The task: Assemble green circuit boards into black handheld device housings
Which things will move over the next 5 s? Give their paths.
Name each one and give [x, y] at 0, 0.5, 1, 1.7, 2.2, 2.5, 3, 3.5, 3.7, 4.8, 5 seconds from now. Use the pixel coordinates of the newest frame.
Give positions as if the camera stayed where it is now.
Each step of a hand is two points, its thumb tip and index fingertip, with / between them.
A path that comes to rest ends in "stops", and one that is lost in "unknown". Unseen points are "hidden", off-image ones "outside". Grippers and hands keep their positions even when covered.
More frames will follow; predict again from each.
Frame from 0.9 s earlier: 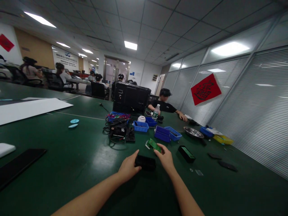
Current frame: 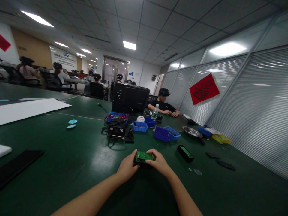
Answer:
green circuit board: [145, 156] [144, 158] [143, 158] [154, 151] hidden hidden hidden hidden hidden hidden hidden
black handheld device housing: [144, 162] [144, 160] [142, 160] [154, 152] [153, 151] [153, 151] [146, 152] [145, 154] [136, 155] [127, 150] [128, 151]
left hand: [137, 167]/[136, 150] [136, 165]/[136, 150] [135, 163]/[136, 149] [136, 166]/[139, 151] [137, 166]/[140, 151] [137, 165]/[139, 151] [137, 166]/[139, 151] [137, 160]/[136, 149] [137, 159]/[134, 146] [128, 151]/[124, 143] [131, 154]/[124, 142]
right hand: [148, 161]/[147, 154] [148, 160]/[148, 153] [144, 159]/[143, 154] [155, 156]/[157, 150] [154, 154]/[157, 146] [155, 155]/[157, 147] [146, 156]/[148, 149] [146, 155]/[147, 150] [142, 157]/[140, 151] [140, 161]/[138, 156] [140, 162]/[137, 157]

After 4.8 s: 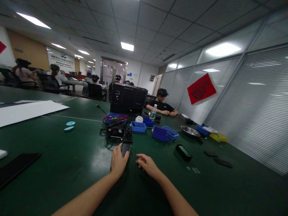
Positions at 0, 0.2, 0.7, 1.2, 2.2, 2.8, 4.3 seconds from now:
black handheld device housing: [125, 151] [126, 151] [126, 150] [129, 152] [129, 152] [131, 153] [127, 153]
left hand: [126, 152]/[122, 144] [129, 154]/[123, 143] [125, 153]/[121, 143] [128, 152]/[124, 144] [128, 152]/[125, 146] [130, 157]/[127, 145] [127, 154]/[127, 145]

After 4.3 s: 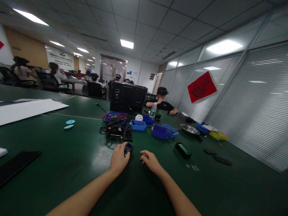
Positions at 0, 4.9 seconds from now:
black handheld device housing: [127, 151] [83, 149]

